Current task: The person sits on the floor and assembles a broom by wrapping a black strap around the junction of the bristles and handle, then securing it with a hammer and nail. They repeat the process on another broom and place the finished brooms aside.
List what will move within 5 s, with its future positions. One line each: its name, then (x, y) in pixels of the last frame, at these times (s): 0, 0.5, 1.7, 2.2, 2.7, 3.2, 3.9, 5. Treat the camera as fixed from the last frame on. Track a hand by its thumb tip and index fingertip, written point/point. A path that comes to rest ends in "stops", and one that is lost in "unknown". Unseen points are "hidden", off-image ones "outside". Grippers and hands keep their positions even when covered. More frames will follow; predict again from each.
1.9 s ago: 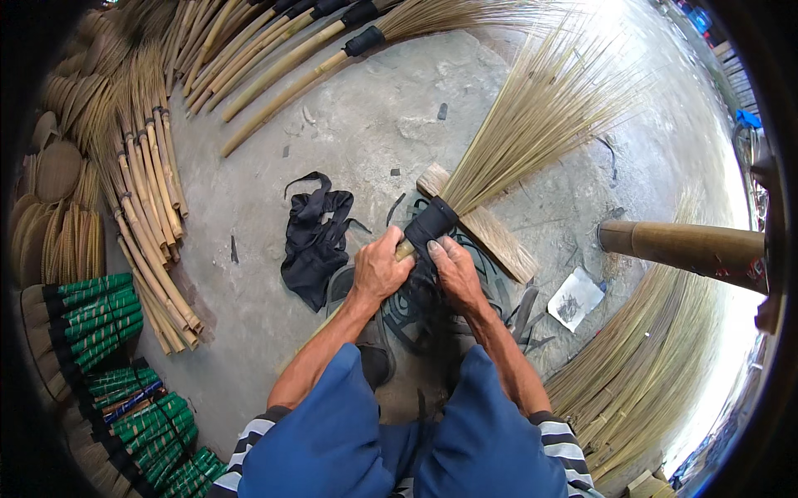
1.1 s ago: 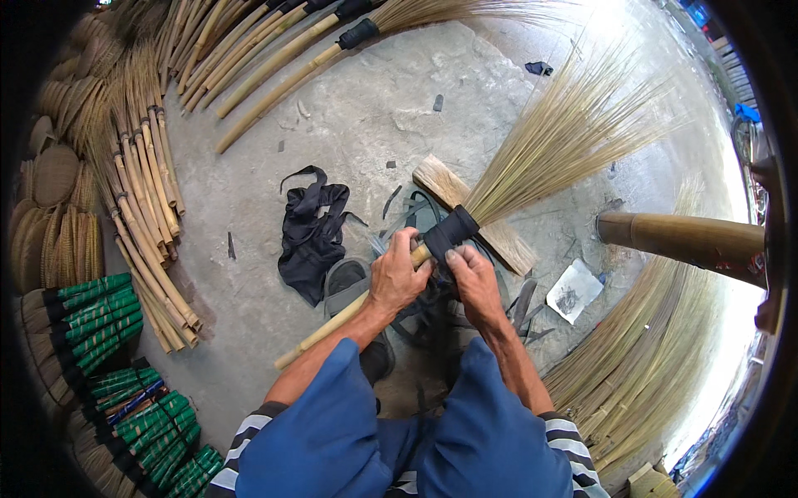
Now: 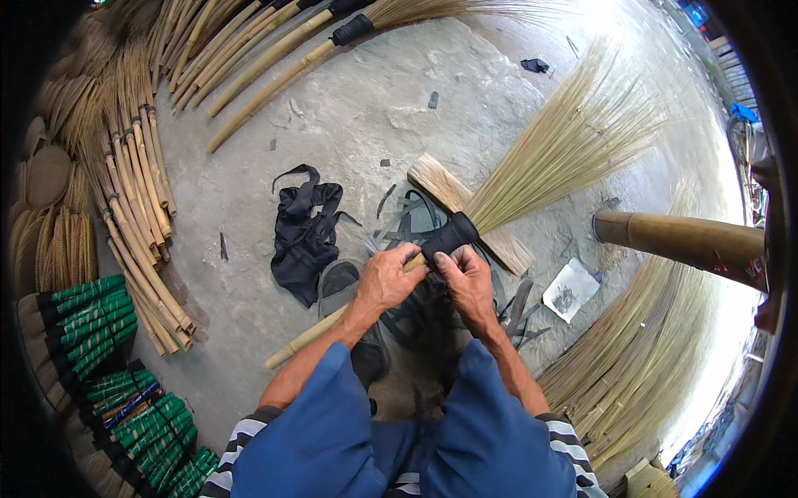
grass broom with bamboo handle: (460, 228) (461, 229) (460, 224) (459, 225) (455, 214) (449, 214) (444, 209) (440, 203)
long black rubber strap: (439, 269) (437, 274) (439, 270) (437, 270) (432, 263) (430, 264) (432, 267) (464, 291)
left hand: (426, 269)/(417, 260) (428, 268)/(411, 263) (424, 264)/(421, 238) (423, 253)/(425, 239) (421, 216)/(411, 228) (416, 214)/(416, 242) (407, 210)/(408, 217) (425, 234)/(406, 215)
right hand: (439, 255)/(452, 271) (439, 251)/(444, 271) (440, 252)/(449, 273) (437, 251)/(448, 265) (434, 247)/(445, 262) (433, 247)/(443, 264) (436, 252)/(437, 270) (492, 328)/(495, 334)

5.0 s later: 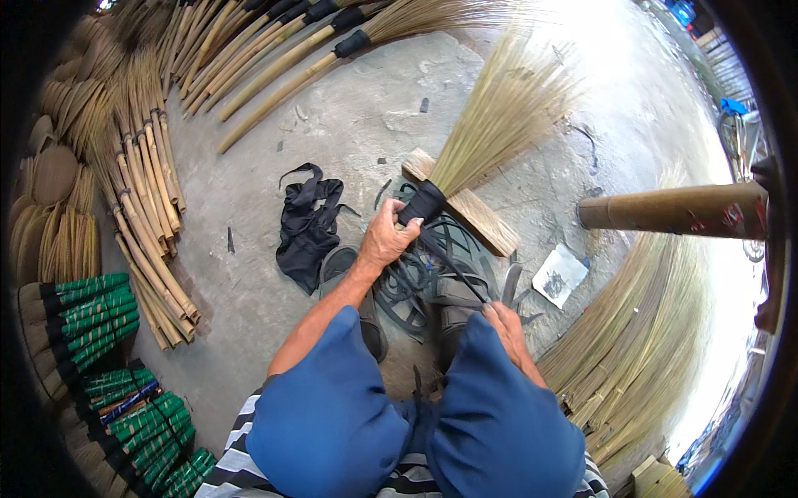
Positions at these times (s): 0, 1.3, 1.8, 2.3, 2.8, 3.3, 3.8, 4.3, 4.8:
grass broom with bamboo handle: (431, 194) (427, 197) (450, 201) stops
small nail: hidden hidden hidden hidden hidden (445, 227) (437, 230) (429, 221) (435, 222)
left hand: (418, 222)/(401, 207) (412, 224)/(397, 207) (435, 229)/(420, 210) (436, 225)/(422, 207) (441, 230)/(423, 207) (440, 230)/(423, 204) (443, 232)/(431, 211) (433, 226)/(431, 214) (436, 222)/(430, 216)
right hand: (484, 309)/(488, 317) (560, 289)/(564, 286) (562, 288)/(566, 288) (565, 286)/(567, 286) (501, 257)/(501, 252) (446, 227)/(454, 213) (447, 223)/(451, 212) (434, 216)/(439, 206) (516, 302)/(524, 300)

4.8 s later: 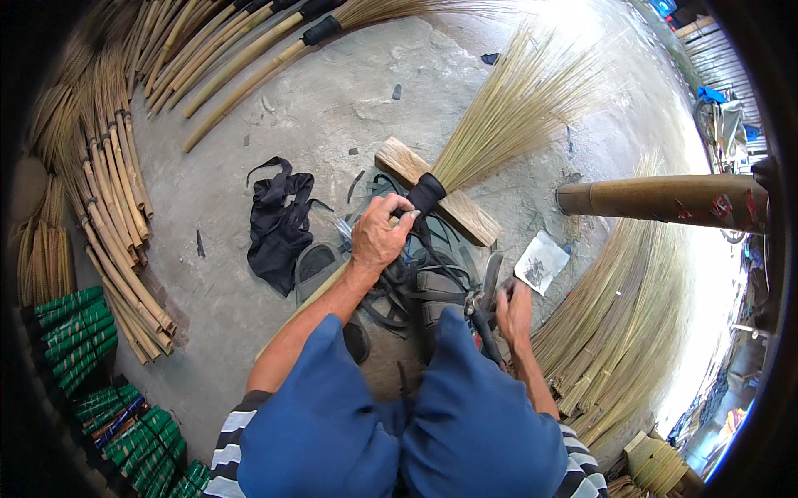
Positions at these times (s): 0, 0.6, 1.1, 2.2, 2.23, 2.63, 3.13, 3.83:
black-handled hammer: (484, 331) (493, 323) (454, 243) (439, 234) (437, 232) (441, 233) (446, 227) (443, 251)
left hand: (414, 214)/(407, 207) (413, 217)/(406, 209) (415, 216)/(407, 209) (418, 217)/(400, 201) (418, 218)/(400, 201) (417, 224)/(398, 202) (420, 224)/(399, 201) (421, 229)/(401, 205)
right hand: (498, 291)/(506, 288) (486, 341)/(491, 336) (451, 271)/(462, 257) (456, 260)/(467, 245) (456, 259)/(467, 245) (457, 260)/(465, 240) (458, 256)/(463, 237) (450, 263)/(456, 240)

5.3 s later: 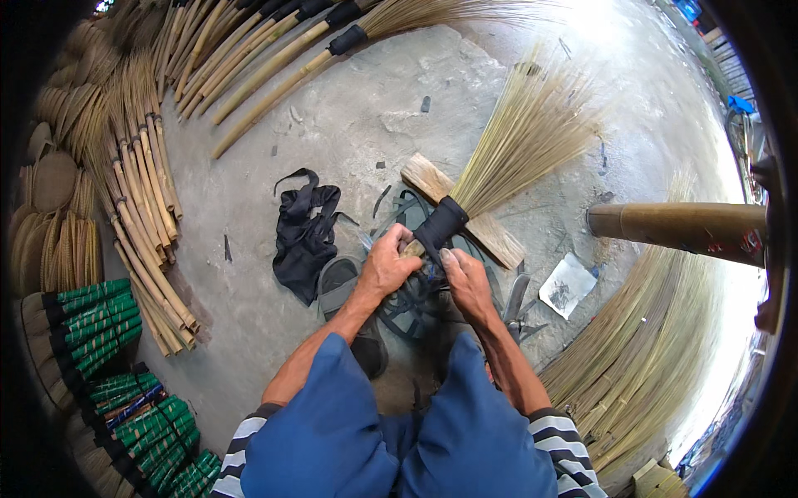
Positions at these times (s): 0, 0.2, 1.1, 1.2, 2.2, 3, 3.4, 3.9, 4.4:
left hand: (417, 257)/(409, 240) (418, 254)/(407, 235) (412, 255)/(410, 249) (413, 255)/(410, 250) (419, 249)/(410, 229) (428, 262)/(417, 253) (412, 247)/(408, 258) (410, 233)/(403, 245) (412, 232)/(411, 247)
right hand: (440, 252)/(443, 270) (434, 268)/(430, 280) (426, 263)/(435, 262) (428, 264)/(437, 260) (442, 278)/(446, 284) (438, 257)/(446, 265) (431, 256)/(437, 265) stops

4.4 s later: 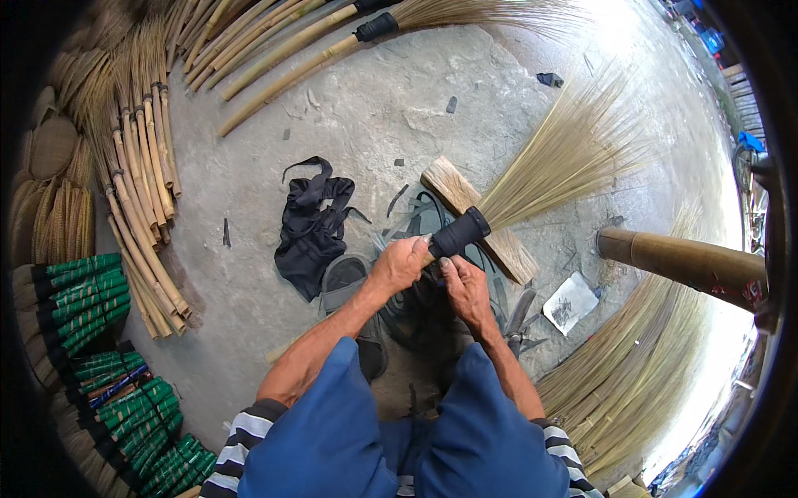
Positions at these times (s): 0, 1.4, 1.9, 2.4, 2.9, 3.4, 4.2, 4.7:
long black rubber strap: (441, 268) (460, 273) (465, 276) (462, 269) (451, 258) (436, 253) (461, 275) (440, 270)
left hand: (428, 237)/(422, 251) (436, 260)/(424, 242) (435, 267)/(427, 247) (438, 257)/(427, 242) (441, 267)/(439, 263) (438, 258)/(428, 252) (437, 260)/(430, 238) (433, 259)/(423, 246)
right hand: (444, 259)/(446, 273) (466, 284)/(463, 299) (471, 292)/(472, 297) (465, 285)/(462, 284) (468, 246)/(454, 261) (448, 229)/(436, 240) (473, 252)/(469, 270) (446, 259)/(452, 268)

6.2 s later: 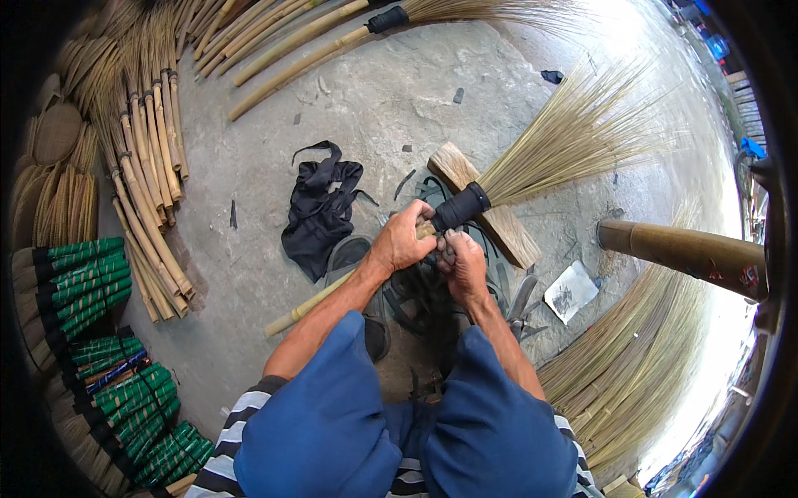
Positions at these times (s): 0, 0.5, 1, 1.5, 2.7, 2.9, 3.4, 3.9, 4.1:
long black rubber strap: (443, 247) (441, 243) (436, 246) (438, 247) (449, 261) stops
left hand: (435, 235)/(429, 213) (435, 219)/(429, 214) (432, 214)/(427, 211) (436, 228)/(426, 208) (429, 224)/(419, 205) (428, 225)/(419, 204) (431, 227)/(420, 206) (434, 230)/(422, 209) (443, 232)/(431, 209)
right hand: (448, 230)/(446, 242) (444, 235)/(451, 233) (442, 229)/(437, 236) (441, 228)/(435, 234) (567, 296)/(569, 293) (565, 292)/(568, 288) (561, 293)/(567, 293) (577, 296)/(579, 296) (569, 294)/(568, 295)

